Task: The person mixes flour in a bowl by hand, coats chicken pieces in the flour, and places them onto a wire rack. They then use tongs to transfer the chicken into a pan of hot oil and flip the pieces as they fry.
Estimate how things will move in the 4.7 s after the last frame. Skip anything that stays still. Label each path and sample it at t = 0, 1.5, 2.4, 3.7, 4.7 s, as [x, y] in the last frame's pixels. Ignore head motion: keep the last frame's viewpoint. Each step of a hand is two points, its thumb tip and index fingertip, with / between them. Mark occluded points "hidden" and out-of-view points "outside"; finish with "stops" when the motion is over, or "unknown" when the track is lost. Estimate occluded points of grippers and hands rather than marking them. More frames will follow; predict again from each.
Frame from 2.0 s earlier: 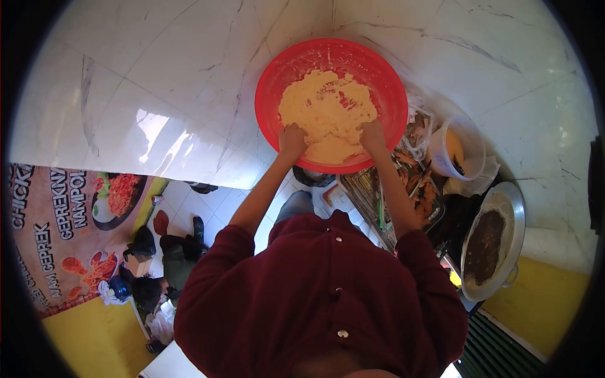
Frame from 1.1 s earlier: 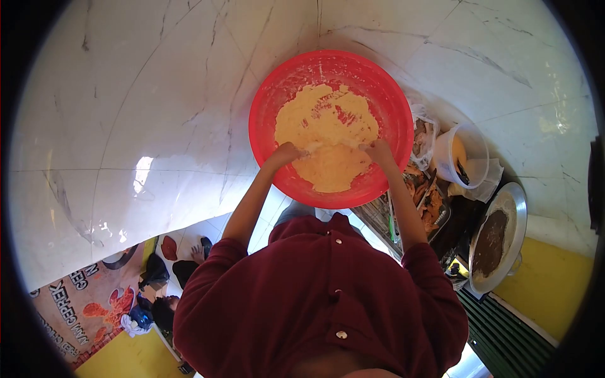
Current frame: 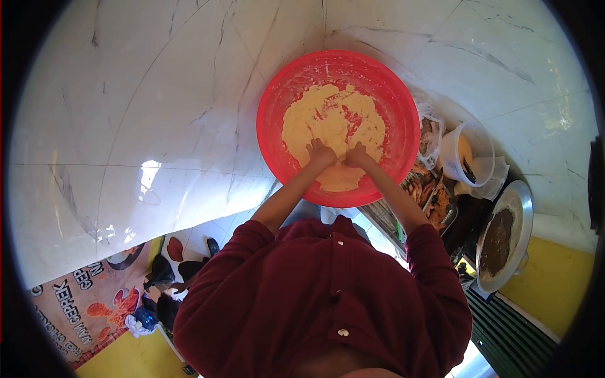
left hand: [327, 156]/[321, 149] [335, 134]/[326, 135] [334, 167]/[333, 169] [330, 154]/[320, 152] [349, 156]/[344, 156]
right hand: [347, 161]/[352, 156] [348, 130]/[356, 128] [357, 162]/[357, 159] [347, 146]/[359, 146] [364, 162]/[371, 164]

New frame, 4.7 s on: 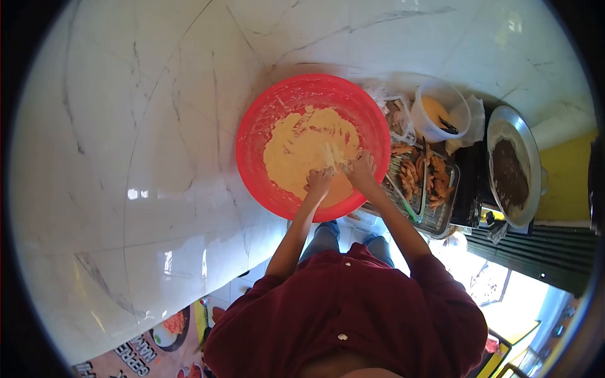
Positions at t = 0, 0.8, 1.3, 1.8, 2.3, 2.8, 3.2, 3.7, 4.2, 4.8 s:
flour-coated chicken strip: [342, 164] [551, 223] [533, 227] [542, 221] [542, 221] [542, 221] hidden hidden hidden hidden
flour-coated chicken strip: [328, 159] [472, 198] [477, 208] [482, 211] [509, 211] [519, 204] [516, 210] [522, 205] hidden hidden
left hand: [330, 168]/[327, 170] [464, 204]/[459, 202] [473, 211]/[463, 208] [476, 219]/[469, 217] [503, 227]/[501, 220] [512, 220]/[512, 215] [494, 210]/[493, 204] [484, 210]/[482, 206] [405, 181]/[399, 181] [390, 119]/[386, 110]
right hand: [344, 166]/[352, 165] [529, 222]/[533, 222] [517, 224]/[522, 218] [529, 225]/[531, 221] [506, 230]/[504, 227] [521, 220]/[514, 221] [518, 214]/[521, 216] [507, 213]/[509, 211] [426, 198]/[425, 203] [396, 119]/[402, 116]

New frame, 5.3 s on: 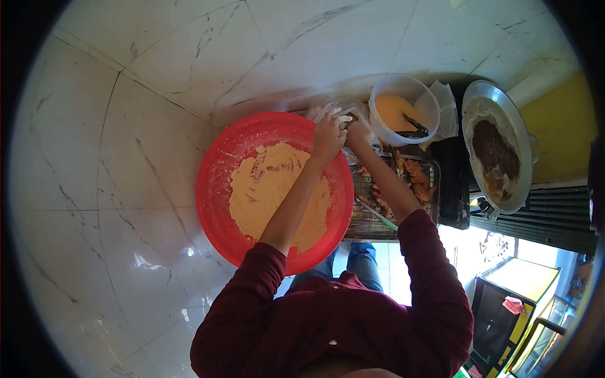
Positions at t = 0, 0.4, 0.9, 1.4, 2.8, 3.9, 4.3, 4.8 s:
raw chicken piece: hidden hidden hidden hidden [282, 217] [270, 206] [287, 207] [287, 214]
left hand: [344, 132]/[340, 122] [344, 131]/[340, 121] [344, 130]/[342, 120] [345, 130]/[342, 121] [292, 236]/[291, 230] [265, 218]/[253, 217] [280, 211]/[271, 208] [291, 229]/[281, 220]
right hand: [346, 137]/[354, 129] [360, 145]/[361, 140] [351, 137]/[354, 137] [350, 143]/[353, 142] [302, 228]/[300, 232] [305, 220]/[305, 212] [305, 219]/[307, 213] [298, 221]/[301, 210]

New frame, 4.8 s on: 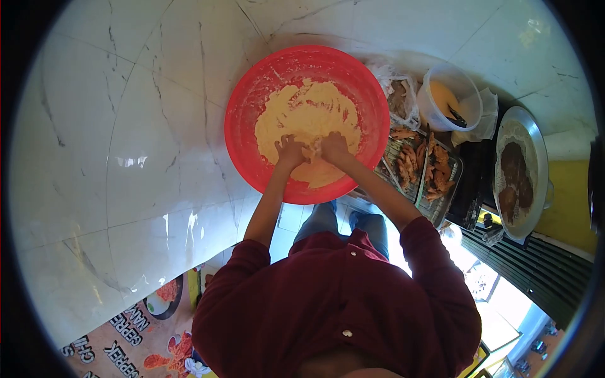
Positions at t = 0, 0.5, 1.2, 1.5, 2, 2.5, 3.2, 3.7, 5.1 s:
raw chicken piece: [309, 151] [319, 146] [334, 144] [321, 147] [321, 147] [321, 147] [321, 147] [321, 147] hidden
raw chicken piece: hidden hidden hidden hidden hidden hidden [376, 105] [340, 150] hidden
left hand: [311, 163]/[304, 151] [319, 135]/[310, 128] [350, 105]/[343, 98] [363, 93]/[360, 85] [395, 82]/[395, 68] [395, 80]/[395, 70] [368, 73]/[369, 63] [304, 142]/[295, 138] [275, 133]/[273, 131]
right hand: [320, 158]/[327, 148] [335, 139]/[341, 135] [343, 143]/[342, 141] [388, 103]/[389, 97] [395, 90]/[397, 90] [395, 92]/[401, 89] [384, 106]/[392, 98] [336, 155]/[342, 145] [319, 112]/[322, 108]

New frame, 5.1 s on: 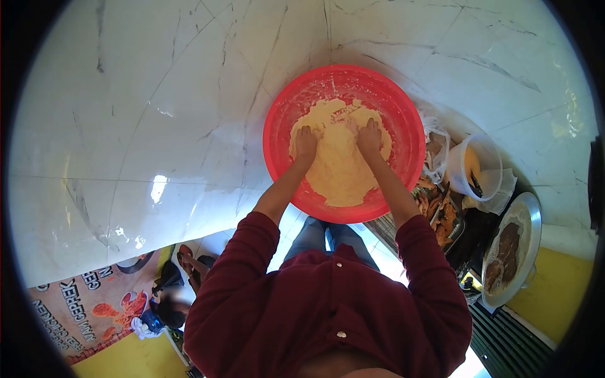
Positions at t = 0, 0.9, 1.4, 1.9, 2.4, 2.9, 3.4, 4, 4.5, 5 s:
left hand: [310, 139]/[309, 137] [323, 176]/[313, 171] [318, 166]/[319, 160] [312, 174]/[314, 161] [323, 166]/[320, 160] [322, 171]/[314, 163] [321, 170]/[319, 162] [324, 166]/[317, 159] [318, 152]/[315, 148] [325, 170]/[319, 164]
right hand: [359, 136]/[364, 134] [372, 173]/[379, 169] [341, 177]/[351, 165] [366, 166]/[378, 155] [350, 176]/[359, 170] [365, 161]/[371, 154] [329, 161]/[346, 151] [367, 142]/[371, 145] [360, 155]/[364, 151] [362, 166]/[369, 167]

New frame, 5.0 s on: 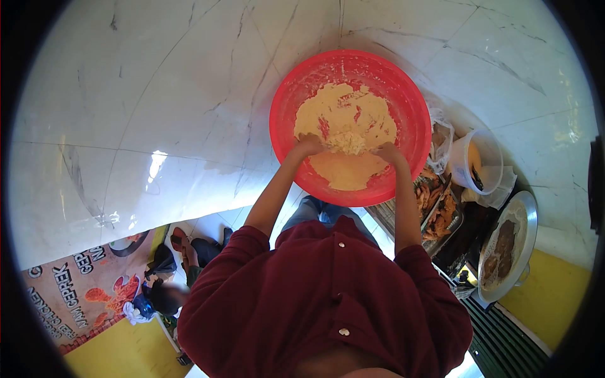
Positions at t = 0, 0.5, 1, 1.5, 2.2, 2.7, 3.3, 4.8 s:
left hand: [331, 152]/[324, 147] [329, 149]/[325, 140] [310, 147]/[307, 141] [337, 159]/[329, 155] [328, 136]/[321, 130] [334, 122]/[326, 117] [333, 118]/[331, 113] [339, 157]/[331, 147]
right hand: [368, 151]/[374, 153] [350, 152]/[360, 145] [381, 152]/[386, 150] [361, 168]/[362, 165] [351, 150]/[360, 144] [358, 134]/[370, 136] [371, 135]/[373, 133] [359, 152]/[368, 146]

